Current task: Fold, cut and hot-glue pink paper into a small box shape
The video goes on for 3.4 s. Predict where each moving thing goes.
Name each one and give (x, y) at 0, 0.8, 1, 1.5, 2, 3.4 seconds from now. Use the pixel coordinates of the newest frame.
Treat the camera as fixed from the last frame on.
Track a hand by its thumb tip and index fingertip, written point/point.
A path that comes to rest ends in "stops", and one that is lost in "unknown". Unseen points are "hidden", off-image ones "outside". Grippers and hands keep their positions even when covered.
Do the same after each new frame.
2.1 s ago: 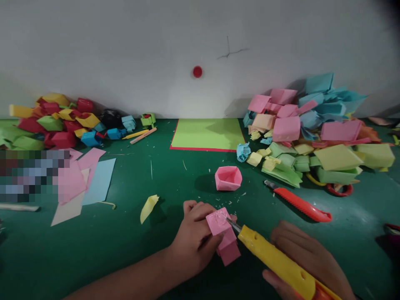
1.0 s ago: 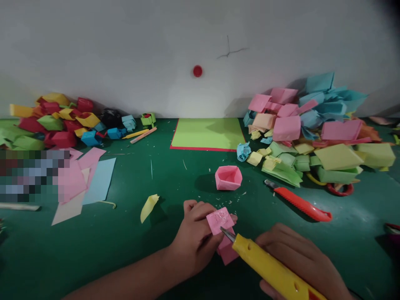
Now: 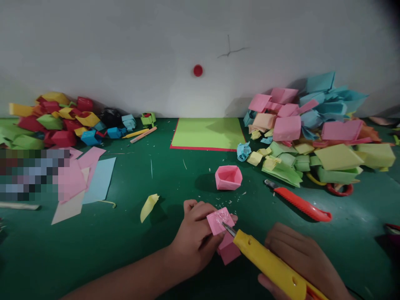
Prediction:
left hand: (224, 227)/(237, 220) (226, 228)/(238, 221) (225, 227)/(238, 221) (225, 228)/(238, 220) (230, 236)/(243, 223) (226, 230)/(240, 222)
right hand: (255, 267)/(273, 271) (253, 272)/(279, 278) (255, 272)/(278, 279) (258, 274)/(259, 264) (258, 267)/(270, 271) (262, 268)/(282, 279)

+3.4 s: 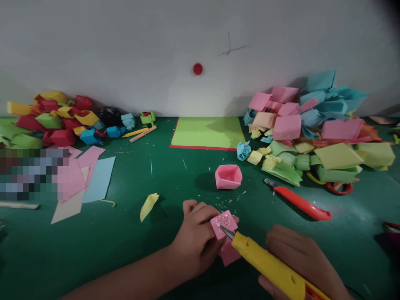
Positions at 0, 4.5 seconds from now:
yellow hot glue gun: (276, 270) (288, 272)
right hand: (261, 267)/(281, 277) (265, 266)/(289, 273)

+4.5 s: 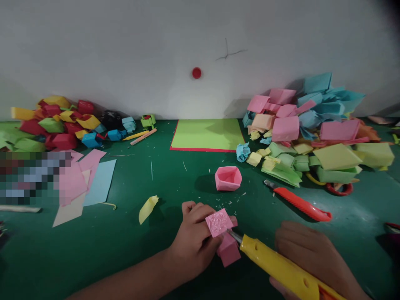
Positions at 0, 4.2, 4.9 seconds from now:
yellow hot glue gun: (288, 273) hidden (301, 211)

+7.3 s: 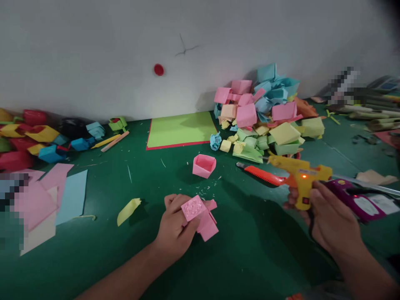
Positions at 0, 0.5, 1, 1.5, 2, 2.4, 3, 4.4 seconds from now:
yellow hot glue gun: (302, 176) (309, 180) (305, 177) (305, 179) (295, 173) (293, 173) (288, 172) (307, 182)
right hand: (304, 190)/(298, 188) (310, 198)/(312, 185) (311, 195)/(312, 184) (315, 187)/(313, 184) (280, 168)/(285, 165) (281, 168)/(285, 166) (279, 169)/(286, 168) (253, 169)/(252, 169)

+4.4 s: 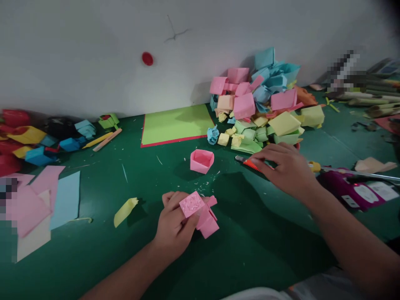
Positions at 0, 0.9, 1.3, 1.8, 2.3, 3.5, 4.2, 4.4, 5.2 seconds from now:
pink folded paper assembly with tabs: (201, 214) (201, 216) (201, 216) (202, 225) (206, 230) (208, 232) (206, 225) (199, 217) (162, 199)
small open pink paper box: (202, 161) (201, 166) (206, 173) (201, 183) (193, 196) (197, 204) (210, 179) (194, 179) (200, 188)
left hand: (194, 207)/(207, 201) (196, 208)/(212, 201) (198, 210)/(212, 200) (201, 222)/(219, 214) (201, 219)/(212, 226) (203, 212)/(195, 233) (201, 209)/(207, 211) (193, 203)/(199, 206) (159, 182)/(161, 188)
right hand: (252, 162)/(250, 163) (206, 175)/(209, 155) (218, 179)/(214, 165) (215, 191)/(208, 174) (224, 208)/(212, 190) (216, 206)/(214, 191) (224, 171)/(222, 167) (222, 174)/(222, 167) (208, 195)/(215, 182)

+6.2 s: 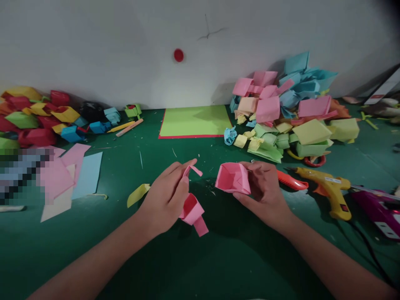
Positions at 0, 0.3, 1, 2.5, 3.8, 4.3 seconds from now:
pink folded paper assembly with tabs: (191, 201) (192, 211) (200, 220) (211, 212) (224, 210) (225, 203)
small open pink paper box: (233, 178) (233, 182) (217, 207) (229, 188) (203, 192) (215, 183)
left hand: (187, 175)/(197, 172) (195, 183)/(197, 174) (203, 205)/(207, 207) (207, 191)/(209, 180) (199, 199)/(208, 182) (208, 207)/(238, 221)
right hand: (237, 192)/(251, 173) (237, 196)/(251, 176) (229, 221)/(225, 193) (232, 203)/(239, 176) unknown

